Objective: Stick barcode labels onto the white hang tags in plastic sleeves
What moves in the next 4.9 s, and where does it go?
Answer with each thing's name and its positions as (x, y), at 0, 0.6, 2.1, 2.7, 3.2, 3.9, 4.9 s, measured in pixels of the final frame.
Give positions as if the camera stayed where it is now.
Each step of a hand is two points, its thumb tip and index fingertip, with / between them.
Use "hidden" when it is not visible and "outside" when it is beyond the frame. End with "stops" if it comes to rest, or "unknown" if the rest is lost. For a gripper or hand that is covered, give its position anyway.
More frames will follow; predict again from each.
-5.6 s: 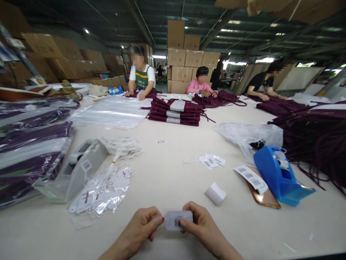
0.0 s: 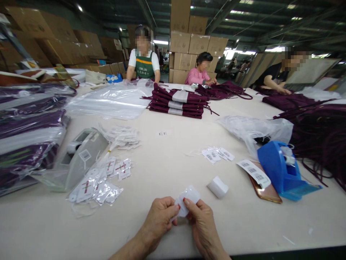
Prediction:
curled white label backing strip: (218, 187) (218, 187) (212, 190) (202, 222) (199, 236) (195, 240) (217, 216)
left hand: (182, 205)/(176, 215) (184, 200)/(181, 209) (183, 202)/(187, 191) (206, 233)/(203, 238) (206, 236)/(203, 242) (201, 233)/(195, 240) (222, 215)/(219, 220)
right hand: (185, 198)/(183, 200) (199, 195)/(195, 202) (215, 197)/(221, 196) (204, 230)/(201, 210) (205, 230)/(196, 223) (202, 233)/(192, 228) (273, 254)/(256, 212)

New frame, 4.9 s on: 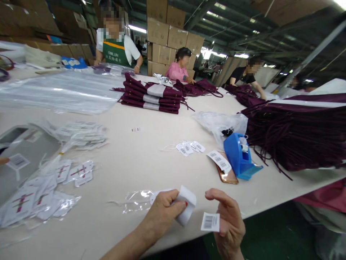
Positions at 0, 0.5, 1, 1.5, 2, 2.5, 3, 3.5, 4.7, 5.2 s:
white hang tag in plastic sleeve: (154, 199) (154, 199) (154, 199) (155, 199) (157, 198) (158, 198) (157, 194) (157, 199) (145, 202) (134, 206)
curled white label backing strip: (185, 205) (191, 183) stops
barcode sticker: (210, 222) (220, 245) (185, 213) (171, 197) (165, 198) (165, 198) (165, 198) (165, 198) (146, 203) (144, 204)
left hand: (188, 204)/(186, 209) (209, 217)/(208, 224) (179, 207)/(179, 210) (148, 203)/(157, 200) (152, 209)/(157, 210) (153, 211)/(161, 203) (153, 211)/(160, 205) (149, 208)/(157, 202) (145, 210)/(147, 189) (114, 210)/(121, 203)
right hand: (223, 229)/(215, 196) (231, 236)/(213, 202) (204, 209)/(190, 200) (173, 194)/(176, 199) (166, 193)/(171, 197) (165, 193)/(170, 197) (164, 209)/(160, 197) (171, 213)/(170, 197) (156, 205)/(156, 192) (146, 206)/(142, 193)

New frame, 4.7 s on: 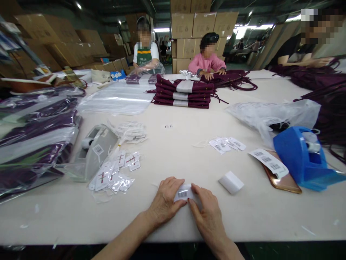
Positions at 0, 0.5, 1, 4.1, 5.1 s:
white hang tag in plastic sleeve: (184, 193) (174, 194) (177, 194) hidden hidden
white hang tag in plastic sleeve: hidden hidden hidden (168, 195) (193, 200)
left hand: (183, 200)/(184, 181) (158, 194)/(162, 189) (153, 191)/(152, 193) (161, 192)/(169, 194) (196, 206)/(190, 216)
right hand: (194, 198)/(193, 186) (184, 196)/(180, 185) (185, 196)/(185, 193) (188, 183)/(179, 195) (191, 194)/(190, 199)

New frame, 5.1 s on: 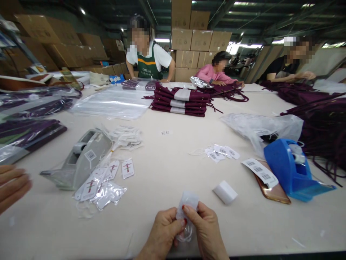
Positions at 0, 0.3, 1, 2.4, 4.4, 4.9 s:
white hang tag in plastic sleeve: (187, 211) (192, 205) (194, 213) (201, 209) (197, 209) (197, 209)
strip of barcode labels: (260, 172) (260, 172) (260, 172) (260, 172) (270, 172) (203, 218)
left hand: (190, 218)/(184, 228) (191, 208)/(189, 203) (188, 214)/(180, 219) (178, 219)/(188, 215) unknown
right hand: (186, 205)/(184, 210) (189, 202)/(187, 205) (206, 201)/(204, 209) (228, 200)/(235, 204) (271, 190)/(266, 182) unknown

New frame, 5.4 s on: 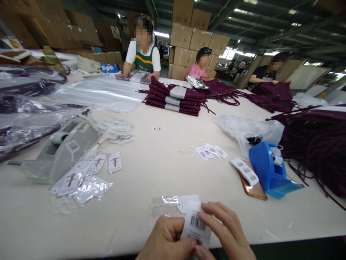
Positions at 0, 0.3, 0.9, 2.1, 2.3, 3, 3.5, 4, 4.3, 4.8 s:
strip of barcode labels: (197, 227) (193, 235) (198, 233) (206, 195) (206, 195) (217, 187) (216, 192) stops
barcode sticker: hidden hidden hidden (204, 237) (187, 223) (187, 226) (194, 206) stops
left hand: (207, 246)/(203, 253) (199, 243)/(193, 255) (202, 237)/(195, 248) (201, 232)/(195, 232) (188, 221)/(183, 224) (185, 223)/(181, 226) (177, 208)/(182, 207) (181, 213)/(185, 216) (181, 215)/(189, 209) (180, 216)/(189, 207)
right hand: (197, 242)/(197, 215) (195, 245)/(192, 229) (217, 227)/(210, 220) (204, 236)/(211, 219) (203, 223)/(200, 211) (207, 199)/(202, 193) (198, 201)/(198, 206) (195, 199)/(196, 205) (194, 198)/(195, 205) (196, 198)/(196, 199)

